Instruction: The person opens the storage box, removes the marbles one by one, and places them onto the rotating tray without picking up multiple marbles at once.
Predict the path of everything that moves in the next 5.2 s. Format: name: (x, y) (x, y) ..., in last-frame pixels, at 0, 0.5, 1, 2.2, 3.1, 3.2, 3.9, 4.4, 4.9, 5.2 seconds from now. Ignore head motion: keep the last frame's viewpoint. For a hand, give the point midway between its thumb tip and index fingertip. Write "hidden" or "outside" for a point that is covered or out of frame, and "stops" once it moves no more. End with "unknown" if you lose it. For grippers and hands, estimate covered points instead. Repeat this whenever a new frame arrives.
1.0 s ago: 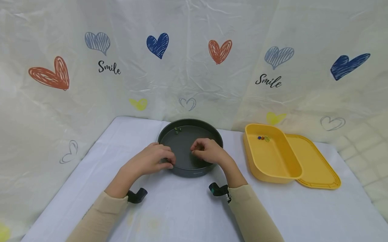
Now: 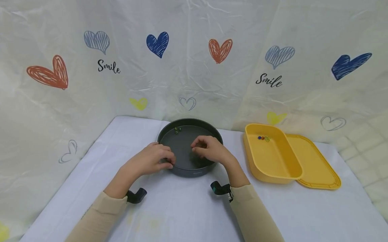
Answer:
olive glass marble: hidden hidden hidden hidden hidden hidden hidden hidden (238, 130) (225, 131)
right hand: (199, 149) (235, 129) (259, 143) (260, 164) (266, 136) (265, 137) (268, 141) (262, 131) (243, 127) (231, 126)

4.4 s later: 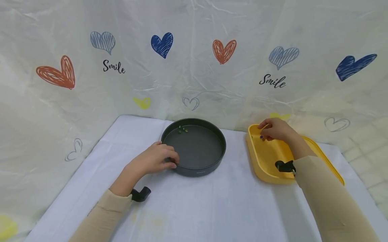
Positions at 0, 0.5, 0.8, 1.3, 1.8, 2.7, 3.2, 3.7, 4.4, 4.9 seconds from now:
olive glass marble: hidden (242, 130) (230, 131) (219, 134) (211, 139) (204, 152) (193, 164) (193, 164) hidden hidden
right hand: (265, 132) (246, 128) (235, 127) (222, 131) (212, 139) (207, 151) (209, 147) (239, 128) (257, 138) (257, 141)

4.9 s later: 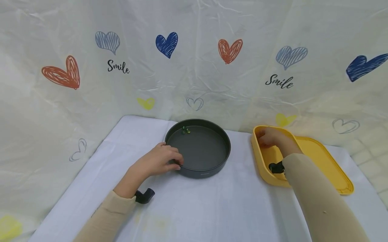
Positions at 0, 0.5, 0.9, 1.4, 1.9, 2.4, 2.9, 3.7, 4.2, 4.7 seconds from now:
green glass marble: hidden hidden hidden (259, 121) (239, 128) (230, 132) (220, 136) (212, 145) (207, 154) (206, 159)
right hand: (262, 143) (262, 146) (262, 134) (263, 119) (245, 124) (236, 130) (226, 135) (216, 145) (213, 154) (211, 157)

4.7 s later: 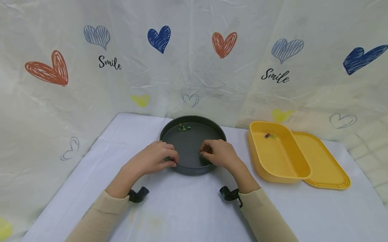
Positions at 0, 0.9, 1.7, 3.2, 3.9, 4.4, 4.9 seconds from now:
green glass marble: (201, 156) (179, 157) hidden hidden hidden hidden hidden
blue glass marble: (267, 136) hidden hidden hidden hidden hidden (228, 121)
right hand: (207, 154) (237, 120) (263, 137) (283, 158) (276, 172) (260, 137) (236, 119)

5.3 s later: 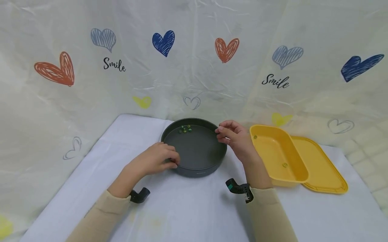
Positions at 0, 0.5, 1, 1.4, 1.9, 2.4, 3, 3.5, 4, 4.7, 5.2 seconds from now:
blue glass marble: (216, 131) (207, 137) (200, 142) (196, 149) (187, 139) (178, 128) stops
right hand: (225, 127) (212, 135) (205, 143) (201, 150) (200, 156) (200, 154) (228, 133) (258, 129) (277, 132) (276, 145) (274, 143)

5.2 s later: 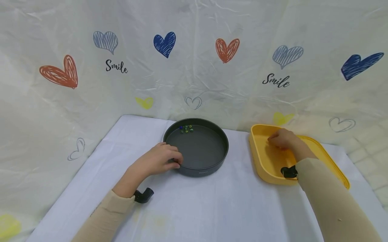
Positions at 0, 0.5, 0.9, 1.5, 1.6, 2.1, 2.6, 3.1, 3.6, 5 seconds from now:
yellow-green glass marble: hidden hidden (248, 127) (228, 129) (224, 127) (209, 135) (202, 142) (198, 149) (198, 152) hidden
right hand: (275, 142) (266, 129) (256, 124) (234, 126) (230, 125) (215, 133) (207, 142) (204, 149) (203, 150) (238, 119)

